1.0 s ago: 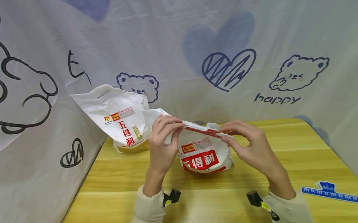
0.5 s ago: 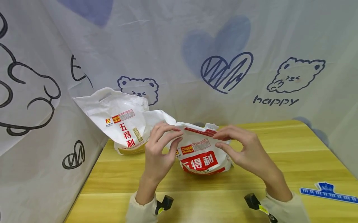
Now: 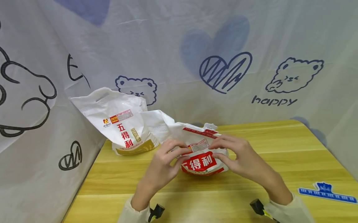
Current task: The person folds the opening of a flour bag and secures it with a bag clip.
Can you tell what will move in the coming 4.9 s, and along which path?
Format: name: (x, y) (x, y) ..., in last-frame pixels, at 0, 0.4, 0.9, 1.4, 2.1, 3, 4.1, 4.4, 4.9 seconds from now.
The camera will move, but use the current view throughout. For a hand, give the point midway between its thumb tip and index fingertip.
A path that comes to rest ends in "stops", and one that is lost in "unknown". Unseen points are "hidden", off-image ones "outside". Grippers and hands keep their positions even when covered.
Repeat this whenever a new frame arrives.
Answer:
white and red flour bag with red clip: (199, 147) (199, 147) (198, 147) (198, 147) (197, 143) (212, 138) (246, 127) (253, 124) (260, 121)
left hand: (188, 152) (193, 163) (194, 164) (193, 162) (190, 157) (205, 151) (236, 141) (243, 139) (251, 139)
right hand: (209, 151) (207, 160) (208, 166) (209, 164) (211, 162) (225, 155) (255, 146) (262, 143) (272, 139)

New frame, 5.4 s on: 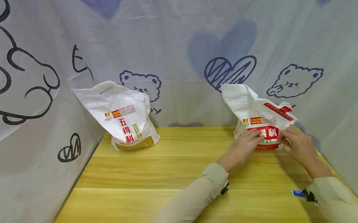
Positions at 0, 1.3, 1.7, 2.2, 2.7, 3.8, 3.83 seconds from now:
left hand: (253, 141) (255, 141) (253, 142) (239, 138) (212, 134) (163, 130) (162, 130)
right hand: (274, 138) (274, 137) (275, 139) (273, 137) (270, 134) (240, 122) (238, 122)

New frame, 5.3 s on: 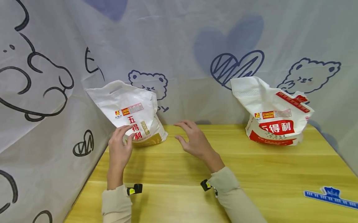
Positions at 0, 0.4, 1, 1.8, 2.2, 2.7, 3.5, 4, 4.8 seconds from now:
white and gold flour bag: (131, 115) (131, 115) (131, 115) (130, 115) (130, 115) (129, 115) (130, 117) (136, 118) (152, 120)
left hand: (135, 129) (127, 130) (129, 132) (134, 134) (134, 133) (135, 133) (135, 134) (141, 136) (155, 140)
right hand: (174, 130) (156, 132) (146, 134) (145, 131) (145, 130) (148, 131) (148, 131) (153, 132) (169, 135)

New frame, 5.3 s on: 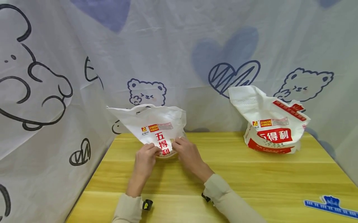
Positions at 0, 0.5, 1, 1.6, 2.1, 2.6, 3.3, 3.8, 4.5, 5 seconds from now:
white and gold flour bag: (157, 129) (166, 131) (176, 131) (188, 133) (192, 135) (197, 141) (199, 147) (200, 152) stops
left hand: (160, 150) (168, 151) (177, 152) (187, 154) (190, 156) (191, 163) (193, 169) (195, 175) stops
right hand: (175, 146) (183, 148) (191, 150) (203, 153) (206, 156) (211, 162) (216, 168) (216, 174) (217, 176) (227, 163)

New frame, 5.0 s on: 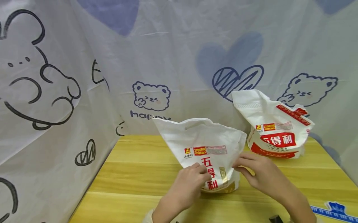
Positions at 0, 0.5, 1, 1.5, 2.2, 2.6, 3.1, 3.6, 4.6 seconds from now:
left hand: (201, 177) (202, 156) (197, 125) (199, 127) (197, 122) (205, 125) (198, 124) (206, 127) (190, 128)
right hand: (231, 166) (240, 142) (241, 137) (238, 142) (240, 144) (236, 145) (236, 147) (235, 142) (232, 144)

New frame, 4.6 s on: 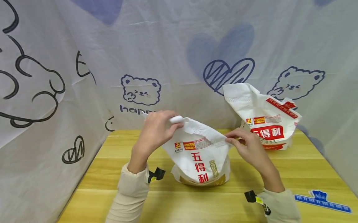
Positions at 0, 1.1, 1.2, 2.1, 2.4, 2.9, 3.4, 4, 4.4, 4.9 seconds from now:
right hand: (223, 138) (225, 138) (225, 138) (224, 138) (224, 138) (229, 142) (237, 148) (246, 156) (256, 164) (264, 171)

